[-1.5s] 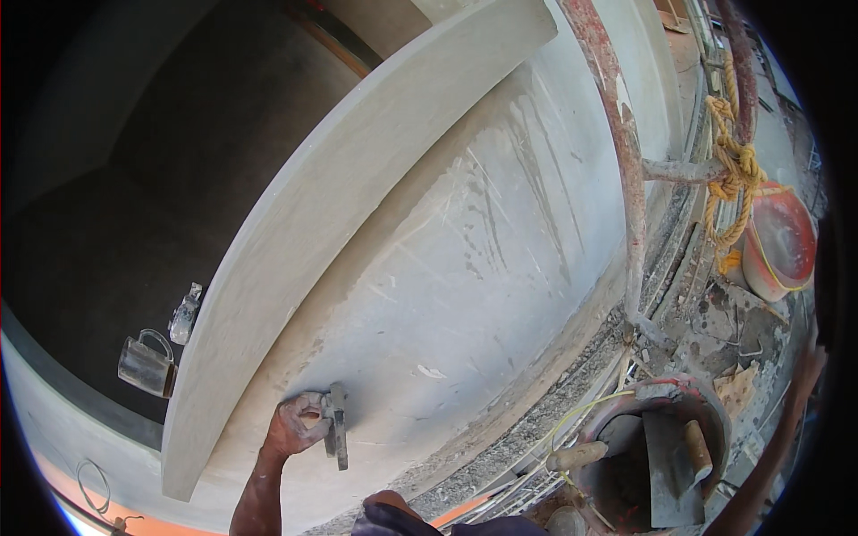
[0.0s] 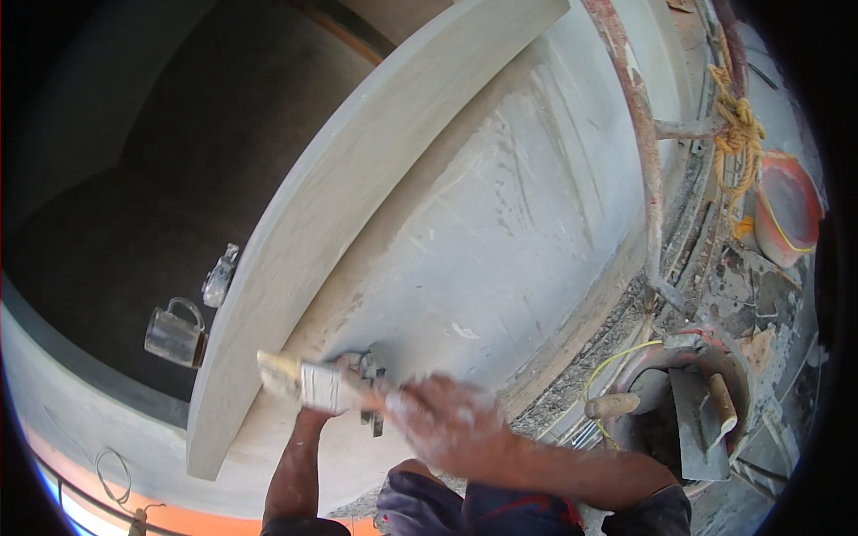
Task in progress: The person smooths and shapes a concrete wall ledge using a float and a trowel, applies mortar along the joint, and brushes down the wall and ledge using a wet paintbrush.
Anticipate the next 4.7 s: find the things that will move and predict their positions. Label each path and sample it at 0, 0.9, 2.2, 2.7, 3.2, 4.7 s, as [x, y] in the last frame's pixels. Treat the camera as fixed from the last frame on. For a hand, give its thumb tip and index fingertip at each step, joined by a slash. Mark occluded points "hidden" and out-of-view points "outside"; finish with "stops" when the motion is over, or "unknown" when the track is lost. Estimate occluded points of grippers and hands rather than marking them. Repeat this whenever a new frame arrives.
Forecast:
wooden-handled paintbrush: [319, 386] [467, 146] [564, 51] [378, 316] [548, 72] [302, 384]
small grey plastering float: [373, 389] [370, 389] [369, 393] [368, 418] [365, 395] [367, 413]
left hand: [367, 387]/[360, 364] [365, 387]/[362, 370] [360, 388]/[359, 371] [351, 388]/[352, 370] [353, 391]/[354, 373] [355, 421]/[351, 399]
right hand: [406, 418]/[396, 393] [526, 192]/[530, 176] [567, 96]/[570, 100] [433, 340]/[441, 317] [540, 100]/[525, 100] [344, 413]/[342, 421]

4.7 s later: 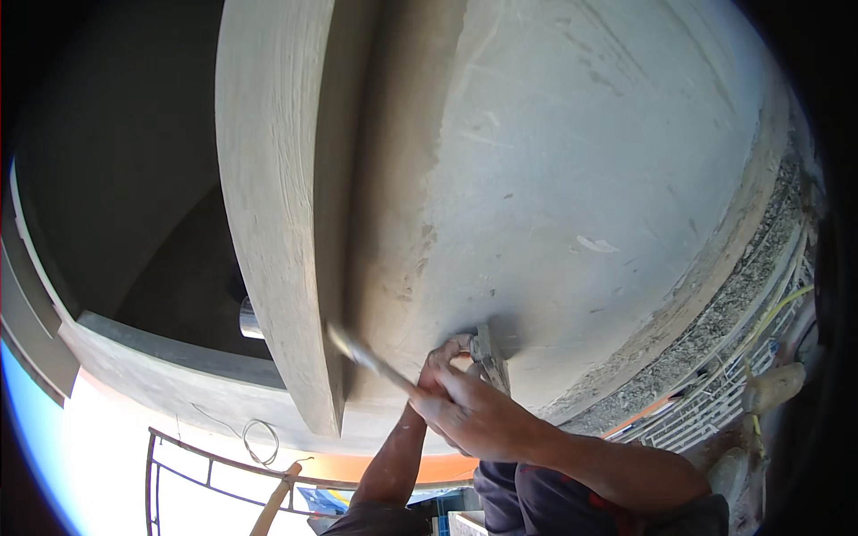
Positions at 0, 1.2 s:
wooden-handled paintbrush: [365, 356] outside
small grey plastering float: [489, 359] [463, 390]
left hand: [475, 370]/[471, 344] [445, 393]/[444, 374]
right hand: [417, 388]/[420, 394] outside/[564, 7]

